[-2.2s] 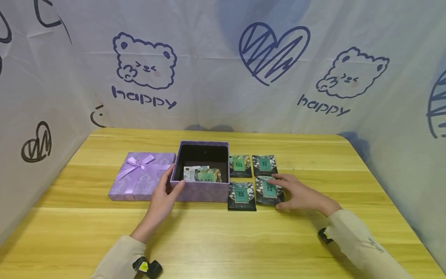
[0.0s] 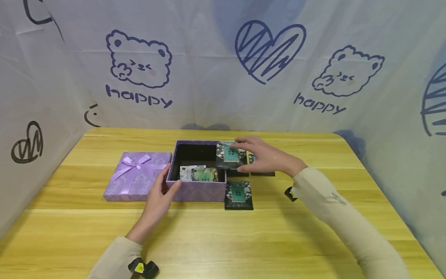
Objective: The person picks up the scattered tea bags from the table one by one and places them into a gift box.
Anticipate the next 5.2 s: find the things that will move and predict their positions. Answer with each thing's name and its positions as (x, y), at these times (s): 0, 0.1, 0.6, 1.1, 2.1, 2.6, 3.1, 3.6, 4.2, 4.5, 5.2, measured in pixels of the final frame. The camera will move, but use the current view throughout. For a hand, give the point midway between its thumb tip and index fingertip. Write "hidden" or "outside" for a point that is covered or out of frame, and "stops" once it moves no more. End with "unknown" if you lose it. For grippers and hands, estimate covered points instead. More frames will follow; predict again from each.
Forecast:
dark floral tea bag with teal label: (231, 156) (229, 155) (217, 156) (204, 157) (197, 167) (202, 176) stops
dark floral tea bag with teal label: (263, 174) (263, 174) (263, 174) (263, 174) (263, 174) (263, 174) (263, 174) (263, 174) (263, 174) (263, 165) (264, 164)
right hand: (232, 157) (231, 156) (219, 156) (206, 158) (199, 166) (201, 164) (218, 146) (240, 153) (253, 163) (257, 163) (259, 164)

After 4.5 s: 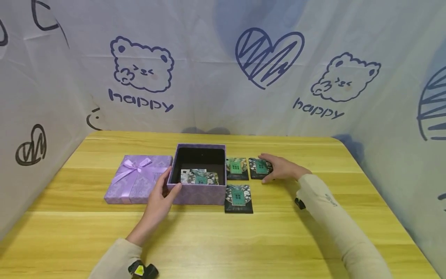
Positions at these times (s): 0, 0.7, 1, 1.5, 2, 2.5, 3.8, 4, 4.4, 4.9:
dark floral tea bag with teal label: (261, 168) (263, 167) (263, 167) (264, 166) (261, 165) (258, 165) (240, 163) (235, 162) (221, 159) (211, 159)
right hand: (256, 167) (259, 168) (258, 168) (259, 166) (257, 167) (253, 168) (238, 165) (233, 164) (221, 161) (211, 161)

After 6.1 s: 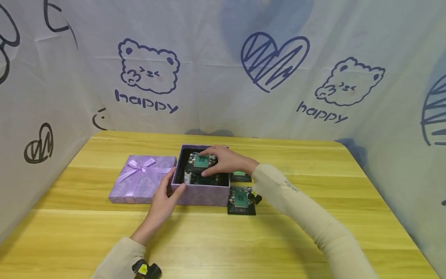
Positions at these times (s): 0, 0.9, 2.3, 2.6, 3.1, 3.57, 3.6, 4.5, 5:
dark floral tea bag with teal label: (201, 164) (211, 176) stops
right hand: (200, 163) (200, 160) (236, 184) (240, 194) (242, 199) (240, 198) (240, 198) (243, 194) (245, 191)

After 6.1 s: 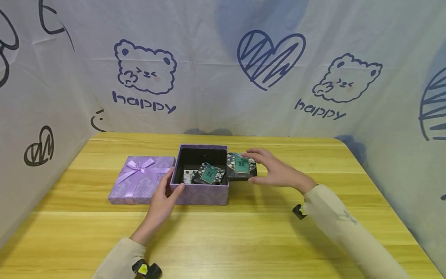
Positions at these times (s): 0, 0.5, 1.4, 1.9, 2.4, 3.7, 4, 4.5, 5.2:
dark floral tea bag with teal label: (242, 166) (228, 157) (204, 154) (198, 158) (195, 162) (198, 177) stops
right hand: (243, 166) (229, 157) (206, 154) (200, 155) (198, 160) (231, 149) (234, 159) (236, 167) (237, 170)

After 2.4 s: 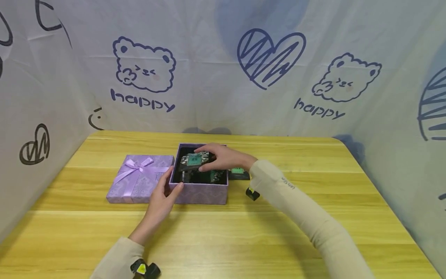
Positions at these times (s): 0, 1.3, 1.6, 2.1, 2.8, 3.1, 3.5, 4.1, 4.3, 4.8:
dark floral tea bag with teal label: (194, 161) (197, 176) stops
yellow floral tea bag with green label: (239, 172) (239, 172) (239, 172) (239, 169) (239, 169) (239, 169) (241, 169) (244, 168) (245, 167) (247, 165)
right hand: (197, 159) (230, 148) (233, 158) (235, 166) (236, 169) (235, 169) (237, 168) (239, 167) stops

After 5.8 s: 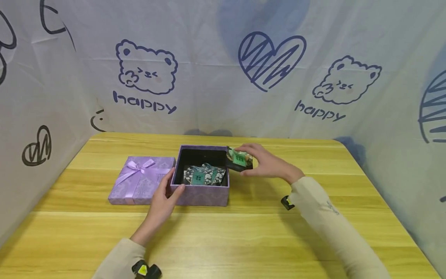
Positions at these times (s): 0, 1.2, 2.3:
yellow floral tea bag with green label: (239, 160) (207, 156) (197, 165)
right hand: (236, 160) (205, 157) (195, 162)

